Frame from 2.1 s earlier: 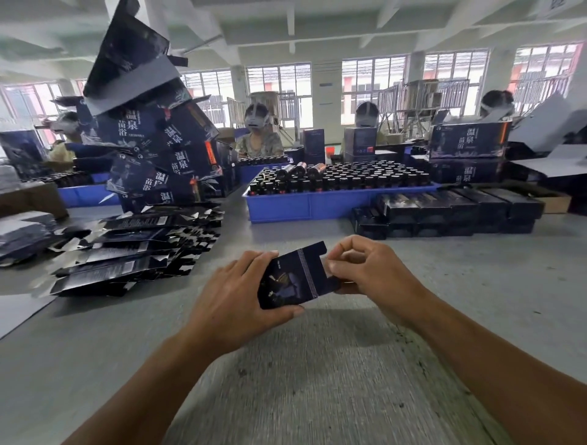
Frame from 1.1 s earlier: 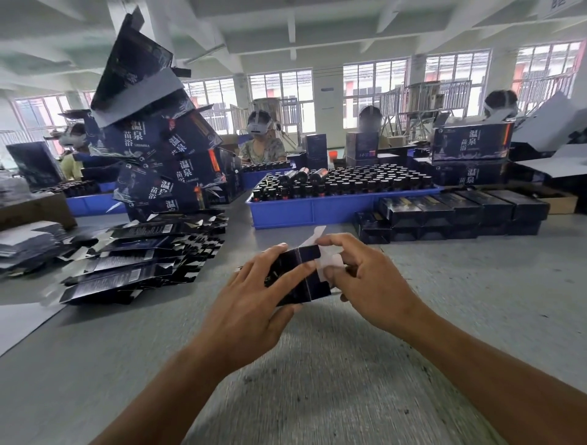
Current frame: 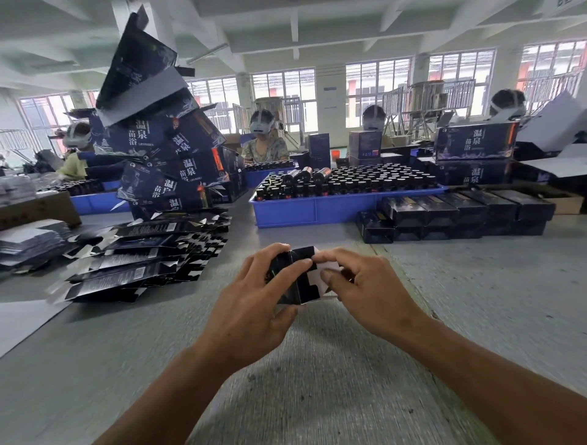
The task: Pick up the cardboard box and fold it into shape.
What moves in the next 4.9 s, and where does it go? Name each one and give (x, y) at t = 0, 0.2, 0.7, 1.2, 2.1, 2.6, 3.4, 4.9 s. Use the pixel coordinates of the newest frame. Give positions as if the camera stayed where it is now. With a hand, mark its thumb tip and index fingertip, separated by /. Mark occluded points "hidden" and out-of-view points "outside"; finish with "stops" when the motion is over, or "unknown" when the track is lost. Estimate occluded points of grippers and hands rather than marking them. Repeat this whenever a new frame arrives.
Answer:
dark blue cardboard box: (293, 275) (292, 276) (292, 275) (292, 271) (301, 274) (301, 275) (302, 278) (303, 289)
left hand: (296, 311)/(305, 259) (290, 308)/(303, 261) (292, 310)/(303, 267) (289, 307)/(298, 268) (308, 308)/(296, 242) (313, 312)/(294, 243) (309, 313)/(297, 242) (283, 272)/(275, 244)
right hand: (323, 269)/(307, 255) (308, 277)/(303, 252) (311, 287)/(306, 252) (330, 277)/(311, 236) (316, 269)/(316, 261) (318, 268)/(318, 262) (320, 267)/(315, 258) (321, 271)/(327, 253)

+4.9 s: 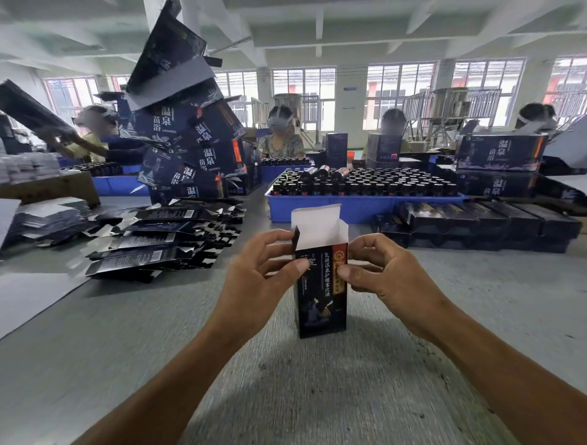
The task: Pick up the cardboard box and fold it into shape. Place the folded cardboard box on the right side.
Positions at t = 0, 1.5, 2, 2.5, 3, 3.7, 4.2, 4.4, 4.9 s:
dark blue cardboard box: (321, 284) (323, 290) (322, 292) (321, 289) (288, 274) (385, 217) (392, 217) (390, 215) (395, 214)
left hand: (304, 266)/(297, 238) (300, 248)/(307, 241) (296, 250)/(302, 228) (312, 271)/(310, 238) (276, 256)/(262, 239) (305, 282)/(299, 263) (305, 280)/(303, 260) (305, 277)/(304, 255) (287, 274)/(281, 257)
right hand: (340, 269)/(346, 252) (350, 240)/(348, 234) (349, 246)/(344, 244) (349, 253)/(342, 234) (316, 318)/(301, 264) (394, 235)/(395, 207) (390, 235)/(394, 206) (385, 232)/(395, 204) unknown

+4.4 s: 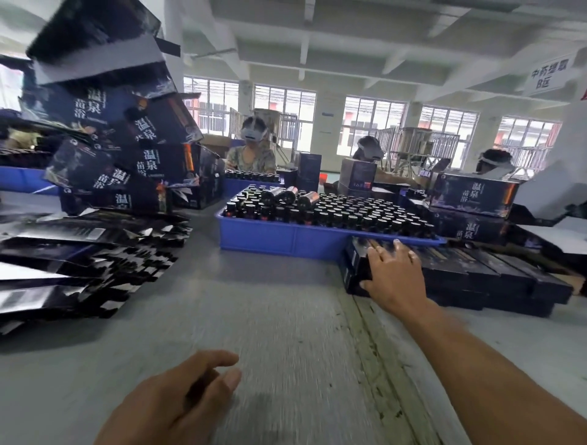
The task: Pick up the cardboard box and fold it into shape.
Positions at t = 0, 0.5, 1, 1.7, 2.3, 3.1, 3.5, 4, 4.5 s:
dark blue cardboard box: (14, 298) (14, 298) (16, 296) (219, 353) (246, 371) (253, 347) (259, 358) (268, 344) (263, 343)
left hand: (229, 381)/(238, 331) (210, 354)/(209, 321) (73, 315)/(49, 287) (259, 398)/(273, 355) outside/(243, 320) (269, 444)/(243, 326) outside/(260, 342) outside/(302, 358) outside/(288, 384)

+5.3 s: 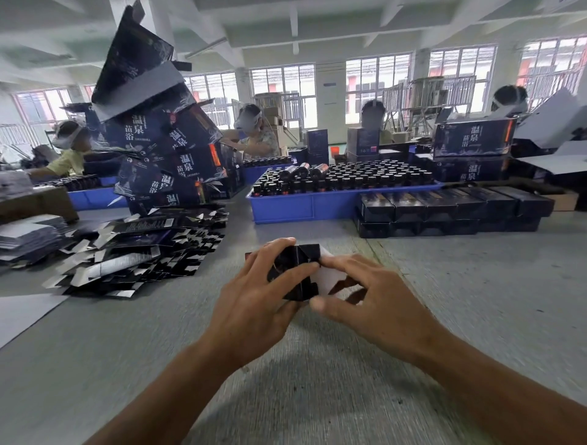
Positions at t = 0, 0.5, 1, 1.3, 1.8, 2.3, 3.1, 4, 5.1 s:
dark blue cardboard box: (293, 273) (302, 276) (303, 274) (306, 279) (312, 280) (314, 281) (314, 254) (313, 289) (316, 294)
left hand: (299, 304)/(310, 265) (302, 309)/(319, 272) (302, 309)/(317, 267) (308, 312)/(305, 240) (330, 314)/(310, 245) (336, 316)/(314, 248) (298, 262)/(279, 228) (299, 270)/(283, 238) (290, 257)/(301, 253)
right hand: (313, 298)/(316, 252) (324, 290)/(324, 262) (335, 271)/(330, 251) (329, 278)/(328, 260) (325, 280)/(325, 269) (327, 277)/(329, 270) (330, 302)/(332, 270) (336, 274)/(339, 257) (341, 259)/(344, 249)

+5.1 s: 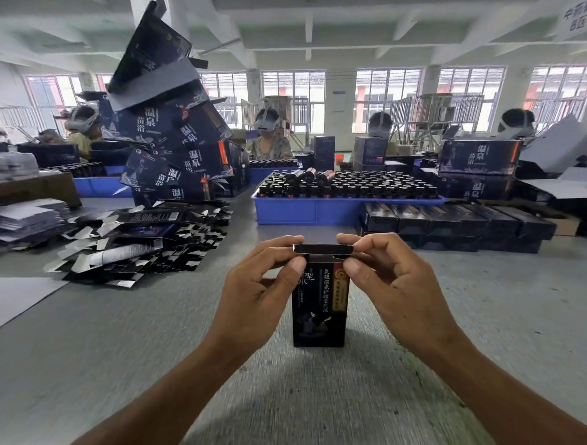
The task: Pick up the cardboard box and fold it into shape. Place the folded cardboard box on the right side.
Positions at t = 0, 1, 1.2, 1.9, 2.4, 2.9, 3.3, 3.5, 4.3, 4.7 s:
dark blue cardboard box: (320, 298) (320, 298) (321, 296) (304, 276) (326, 280) (342, 241) (344, 228) (341, 228) (349, 229) (349, 229)
left hand: (297, 260)/(308, 257) (295, 264)/(305, 247) (302, 273)/(306, 245) (287, 269)/(270, 226) (258, 293)/(256, 280) (258, 290)/(262, 281) (267, 288)/(267, 276) (262, 290)/(261, 279) unknown
right hand: (347, 265)/(351, 256) (350, 263)/(339, 251) (349, 265)/(340, 246) (308, 324)/(305, 266) (334, 298)/(331, 271) (350, 248)/(349, 242) (357, 242)/(351, 220) (353, 250)/(343, 215) unknown

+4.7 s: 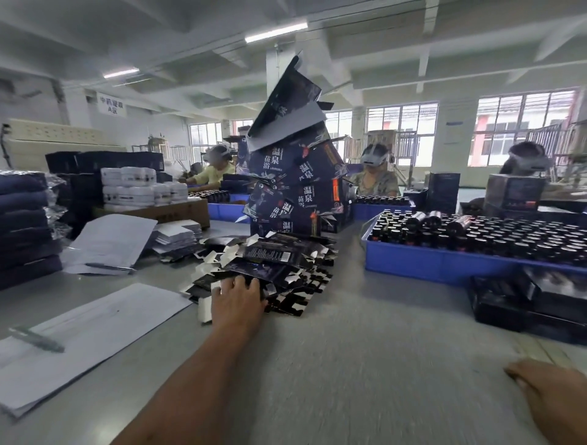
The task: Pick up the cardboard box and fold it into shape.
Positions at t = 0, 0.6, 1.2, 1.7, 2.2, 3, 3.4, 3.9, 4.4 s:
dark blue cardboard box: hidden (294, 318) (424, 383) (426, 394) (432, 384) (441, 370) (435, 368) stops

